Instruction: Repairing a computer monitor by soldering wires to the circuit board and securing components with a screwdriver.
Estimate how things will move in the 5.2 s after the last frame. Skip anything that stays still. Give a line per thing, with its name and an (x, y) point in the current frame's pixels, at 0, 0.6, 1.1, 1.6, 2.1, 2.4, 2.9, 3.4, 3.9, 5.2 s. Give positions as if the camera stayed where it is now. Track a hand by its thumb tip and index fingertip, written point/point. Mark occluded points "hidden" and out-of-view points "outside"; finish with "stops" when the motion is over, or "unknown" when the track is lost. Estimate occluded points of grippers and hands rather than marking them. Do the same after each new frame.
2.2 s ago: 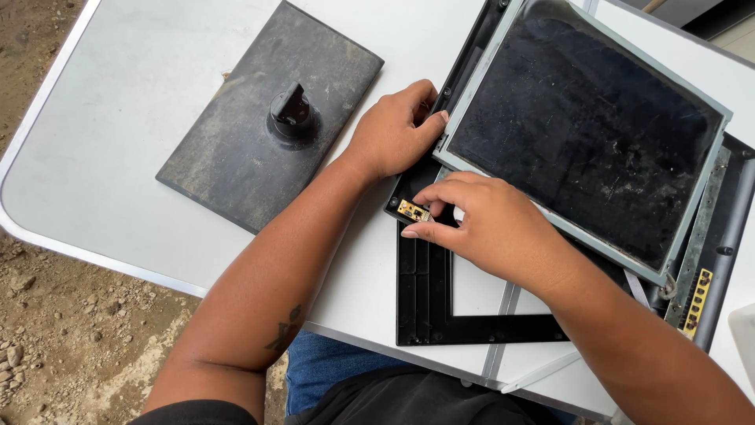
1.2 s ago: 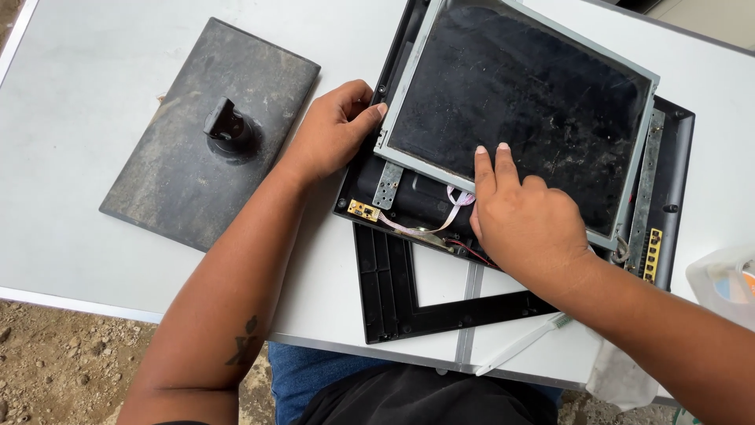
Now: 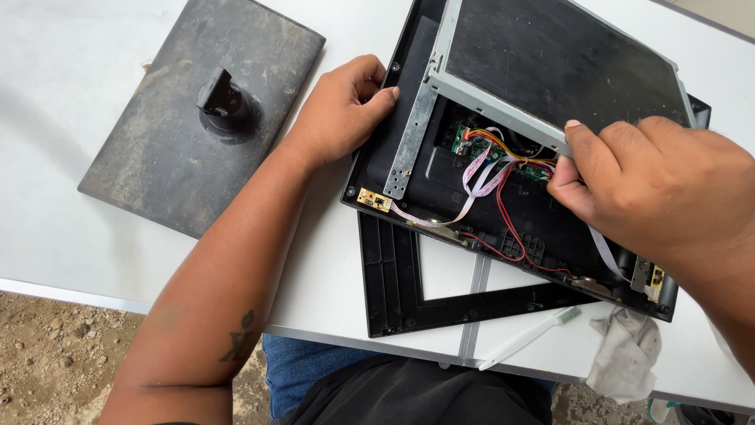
metal-framed LCD panel: (559, 68) (563, 70) (594, 69) (581, 93) (564, 86) (555, 83) (554, 86) (551, 88) (555, 87) (562, 68)
stars-and-stripes screwdriver: hidden hidden hidden hidden (625, 277) (608, 279) (556, 273) (507, 262) (587, 256) (610, 208)
left hand: (394, 92)/(376, 99) (412, 105)/(393, 26) (420, 84)/(470, 62) (431, 80)/(466, 63) (419, 78)/(441, 60) (427, 81)/(434, 63) (430, 85)/(434, 64) (435, 84)/(432, 69) (423, 88)/(433, 67) (457, 97)/(406, 25)
right hand: (580, 144)/(587, 143) (582, 141)/(597, 179) (580, 144)/(601, 168) unknown

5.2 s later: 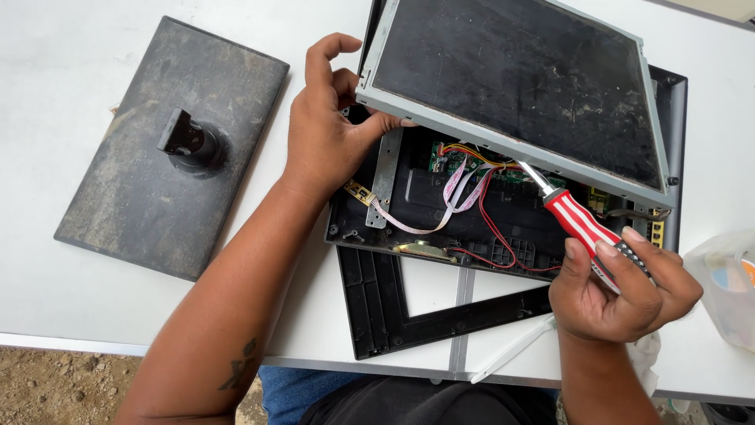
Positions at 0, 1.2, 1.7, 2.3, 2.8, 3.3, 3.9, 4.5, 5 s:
metal-framed LCD panel: (513, 83) (509, 70) (505, 72) (509, 67) stops
stars-and-stripes screwdriver: (574, 218) (581, 216) (705, 260) (597, 166) (539, 117) (511, 117) (502, 112) (490, 111) (502, 117)
left hand: (412, 119)/(351, 56) (404, 128)/(387, 112) (401, 145)/(380, 102) (401, 139)/(393, 92) (405, 137)/(392, 98) (403, 137)/(390, 101) stops
right hand: (576, 244)/(609, 254) (585, 245)/(652, 256) outside (613, 166)/(675, 128) (530, 119)/(583, 68) (507, 113)/(559, 47) (527, 107)/(536, 43) (513, 104)/(553, 67) (499, 104)/(556, 82)

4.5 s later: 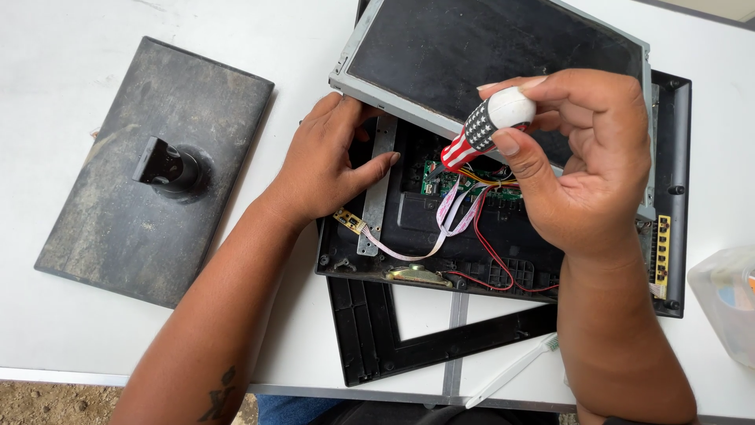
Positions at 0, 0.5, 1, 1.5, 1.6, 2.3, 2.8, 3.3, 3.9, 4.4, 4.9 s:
stars-and-stripes screwdriver: (475, 138) (489, 143) (490, 144) (490, 145) (489, 145) (473, 147) (477, 148) (481, 141) (485, 140) (479, 140) (475, 146)
right hand: (499, 131)/(540, 93) (485, 129)/(545, 107) (492, 128)/(541, 114) (489, 131)/(542, 112) (491, 132)/(543, 114) (501, 147)/(513, 114) (492, 150)/(524, 122) (474, 153)/(504, 100) (469, 152)/(513, 98) (462, 159)/(501, 103) (463, 169)/(492, 110)

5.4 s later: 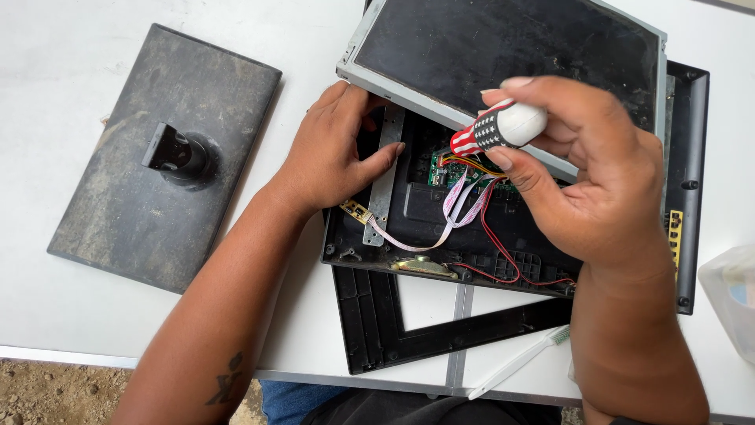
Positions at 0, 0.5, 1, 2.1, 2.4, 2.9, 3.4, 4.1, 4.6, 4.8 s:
stars-and-stripes screwdriver: (486, 132) (490, 137) (503, 152) (499, 144) (487, 139) (502, 160) (511, 152) (627, 154) (712, 227) (712, 225)
right hand: (490, 147)/(539, 76) (506, 141)/(517, 96) (496, 132)/(529, 119) (480, 144)/(538, 104) (495, 143)/(516, 95) (523, 128)/(603, 184) (558, 94)/(608, 189) (697, 111)/(709, 169) (749, 191)/outside (731, 223)/outside

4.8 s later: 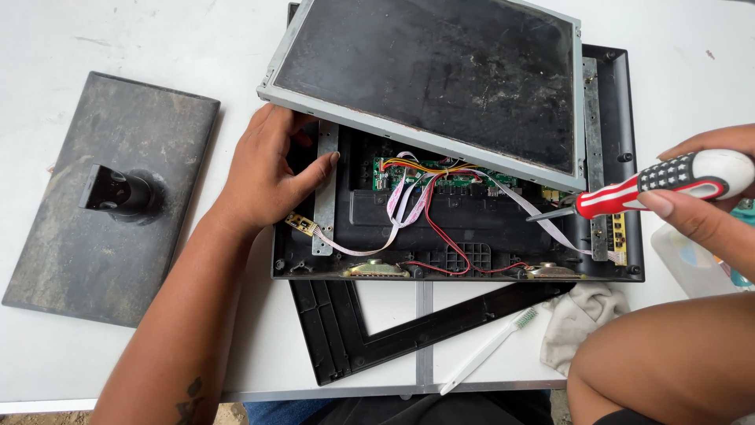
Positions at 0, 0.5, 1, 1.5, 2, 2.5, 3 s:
stars-and-stripes screwdriver: (631, 194) (571, 187) (556, 205) (554, 198) (547, 199) (541, 191) (547, 196)
right hand: (644, 190)/(669, 155) (604, 214)/(594, 162) (576, 228)/(568, 194) (574, 225)/(566, 188) (557, 229)/(568, 194) (541, 211)/(569, 186) (598, 225)/(554, 199)

